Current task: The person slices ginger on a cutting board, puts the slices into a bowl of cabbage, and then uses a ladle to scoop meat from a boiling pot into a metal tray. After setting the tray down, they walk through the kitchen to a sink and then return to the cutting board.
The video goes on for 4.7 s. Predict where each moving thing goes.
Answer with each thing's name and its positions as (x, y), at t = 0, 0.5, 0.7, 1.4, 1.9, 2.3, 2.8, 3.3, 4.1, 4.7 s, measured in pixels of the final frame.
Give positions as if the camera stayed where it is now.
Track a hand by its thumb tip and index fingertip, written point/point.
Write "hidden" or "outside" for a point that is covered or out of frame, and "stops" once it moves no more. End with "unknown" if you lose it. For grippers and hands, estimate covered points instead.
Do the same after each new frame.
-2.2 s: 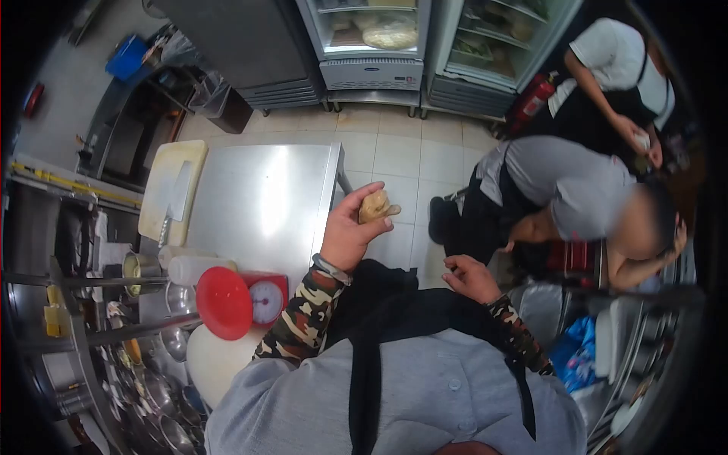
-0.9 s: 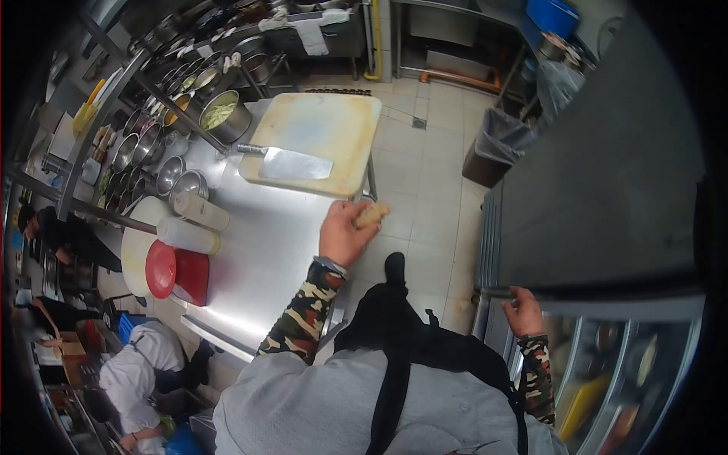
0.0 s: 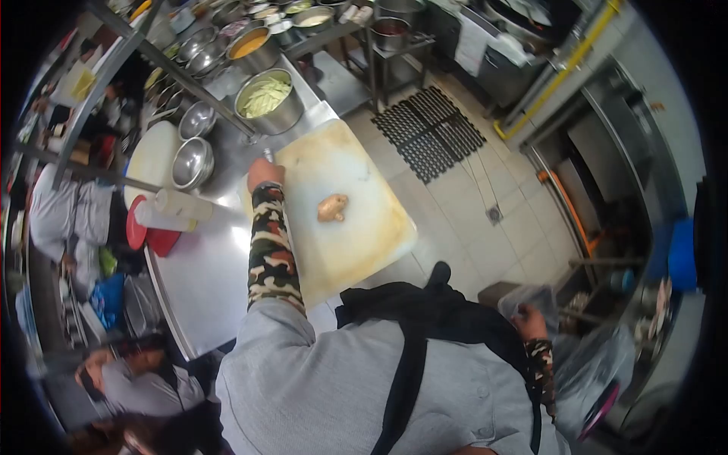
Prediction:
piece of ginger root: (332, 208) (331, 210) (331, 210) (330, 213) (329, 198) (332, 191) stops
large steel cleaver: (271, 188) (302, 236) (294, 231) (272, 176) (293, 163) (305, 156) (296, 161) (293, 178) stops
left hand: (277, 168)/(266, 168) (343, 189)/(337, 178) (329, 183)/(325, 182) (325, 216)/(311, 208) (326, 195)/(316, 204) (332, 186)/(326, 192) (337, 183)/(326, 188) stops
right hand: (515, 315)/(520, 306) (371, 165)/(338, 146) (332, 175)/(309, 170) (302, 129)/(299, 131) (313, 126)/(315, 122) (326, 117)/(328, 114) (325, 120)/(314, 126) (322, 144)/(305, 149) (181, 129)/(177, 135) (161, 137)/(152, 115)

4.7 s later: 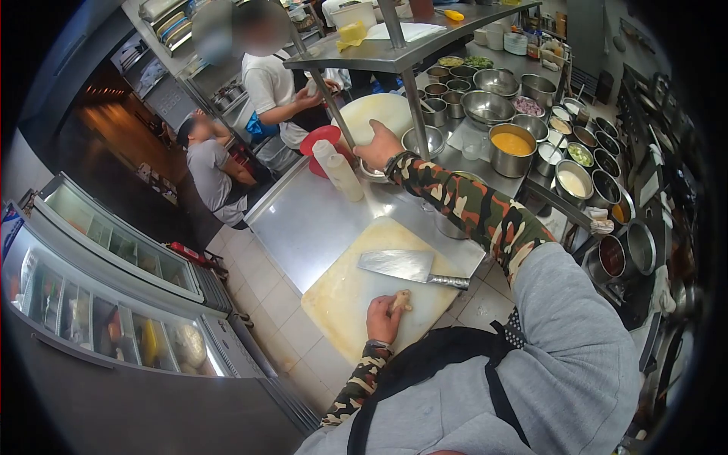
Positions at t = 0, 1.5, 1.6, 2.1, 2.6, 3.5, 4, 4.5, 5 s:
large steel cleaver: (405, 266) (405, 266) (405, 266) (405, 266) (405, 266) (405, 266) (402, 278) (399, 288) (408, 284)
small white object: hidden (532, 226) (546, 244) hidden hidden hidden hidden hidden hidden
left hand: (400, 307)/(395, 297) (430, 292)/(421, 269) (450, 277)/(442, 254) (472, 289)/(454, 255) (464, 272)/(456, 256) (379, 313)/(369, 303) (401, 301)/(397, 294) (401, 301)/(397, 293) (406, 305)/(399, 294)
right hand: (356, 147)/(374, 121) (537, 223)/(530, 221) (548, 242)/(545, 242) (525, 226)/(530, 225) (523, 239)/(530, 236) (451, 275)/(442, 260) (435, 288)/(440, 281) (430, 296)/(437, 293) (439, 294)/(447, 289)

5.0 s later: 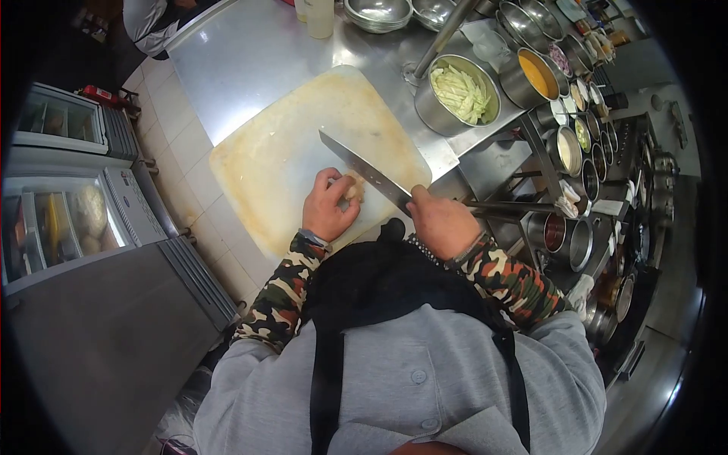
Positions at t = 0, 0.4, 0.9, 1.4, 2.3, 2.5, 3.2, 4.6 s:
piece of ginger root: (351, 191) (351, 192) (351, 195) (350, 192) (351, 199) (351, 199) (345, 202) (342, 203)
large steel cleaver: (370, 174) (374, 189) (365, 172) (369, 184) (374, 201) (359, 190) (371, 203) (351, 191)
left hand: (354, 197)/(350, 180) (353, 196)/(348, 180) (352, 200)/(345, 185) (357, 196)/(349, 180) (355, 200)/(350, 191) (353, 201)/(350, 192) (352, 204)/(343, 191) (346, 213)/(340, 200)
right hand: (411, 207)/(423, 203) (420, 223)/(430, 219) (405, 209)/(413, 205) (423, 225)/(422, 218) (426, 244)/(426, 236) (413, 232)/(412, 224) (423, 245)/(427, 239) (409, 225)/(408, 220)

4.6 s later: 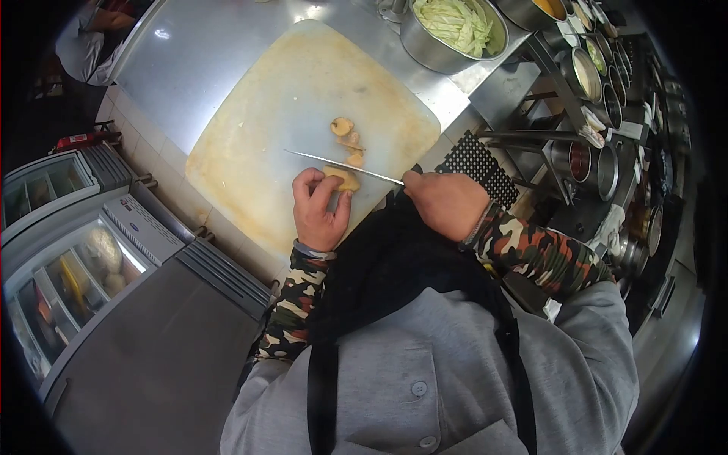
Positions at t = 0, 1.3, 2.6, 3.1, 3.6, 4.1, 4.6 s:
piece of ginger root: (342, 180) (340, 194) (336, 195) (338, 195) (337, 207) (335, 203) (339, 200)
large steel cleaver: (347, 167) (353, 186) (351, 170) (357, 184) (361, 203) (345, 193) (371, 199)
left hand: (348, 193)/(338, 180) (341, 204)/(336, 189) (342, 209)/(334, 195) (345, 209)/(335, 195) (337, 212)/(330, 202) (336, 211)/(328, 200) (342, 206)/(330, 193)
right hand: (424, 195)/(423, 188) (433, 208)/(431, 200) (424, 197)/(421, 189) (418, 210)/(427, 204) (436, 230)/(444, 223) (409, 220)/(414, 212) (437, 234)/(446, 225)

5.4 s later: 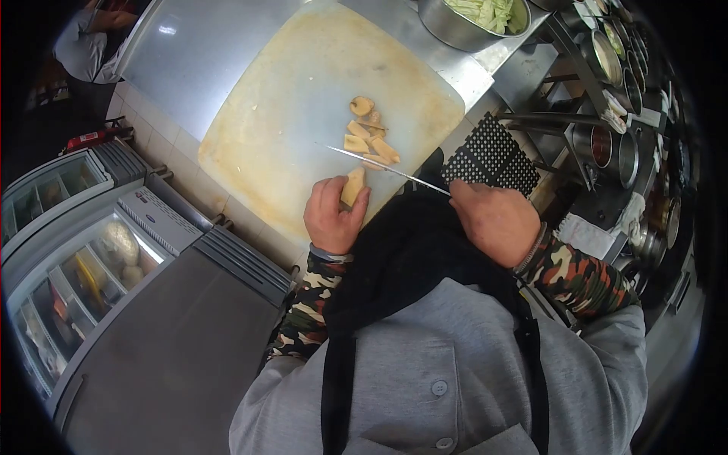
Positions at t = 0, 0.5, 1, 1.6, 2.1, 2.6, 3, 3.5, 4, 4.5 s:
piece of ginger root: (354, 185) (337, 179) (339, 184) (340, 191) (336, 191) (337, 192) (340, 198) (333, 201) (336, 203) (272, 182)
large steel cleaver: (389, 168) (381, 162) (374, 172) (372, 188) (369, 191) (356, 184) (359, 192) (368, 204) (354, 175) (401, 172)
left hand: (365, 190)/(346, 179) (346, 189)/(327, 174) (342, 190)/(331, 174) (338, 195)/(328, 185) (343, 192)/(331, 182) (346, 192)/(329, 182) (343, 202)/(325, 192) (345, 202)/(327, 191) (341, 208)/(321, 200) (349, 171)/(317, 120)
right hand: (466, 207)/(463, 196) (445, 197)/(452, 190) (442, 206)/(450, 197) (447, 220)/(455, 212) (449, 219)/(455, 210) (437, 207)/(435, 201) (437, 215)/(444, 209) (450, 231)/(447, 223) (441, 204)/(440, 196) (469, 201)/(469, 195)

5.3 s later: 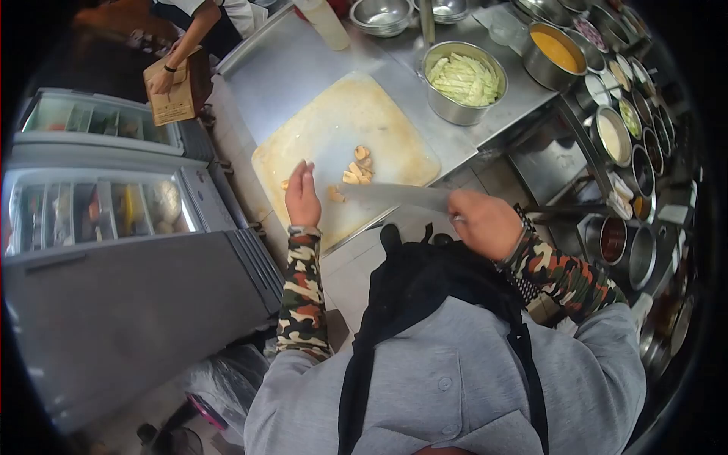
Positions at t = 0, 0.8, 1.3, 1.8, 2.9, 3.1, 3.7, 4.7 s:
piece of ginger root: (286, 184) (286, 184) (286, 184) (286, 184) (357, 175) (355, 172) (365, 155) (369, 168)
large steel cleaver: (398, 197) (337, 185) (261, 387) (251, 320) (404, 152) (400, 158) (409, 147) (405, 152)
pile of ginger peel trimmings: (357, 171) (341, 193) hidden hidden hidden hidden hidden hidden
left hand: (317, 174)/(303, 159) (346, 190)/(335, 176) (251, 380)/(249, 378) (261, 404)/(259, 401) (367, 181)/(352, 160) (346, 183)/(335, 164) (359, 167)/(352, 156) (369, 174)/(366, 163)
right hand: (457, 217)/(460, 209) (378, 225)/(386, 220) (280, 385)/(279, 379) (277, 328)/(279, 320) (443, 174)/(455, 174) (443, 181)/(453, 179) stops

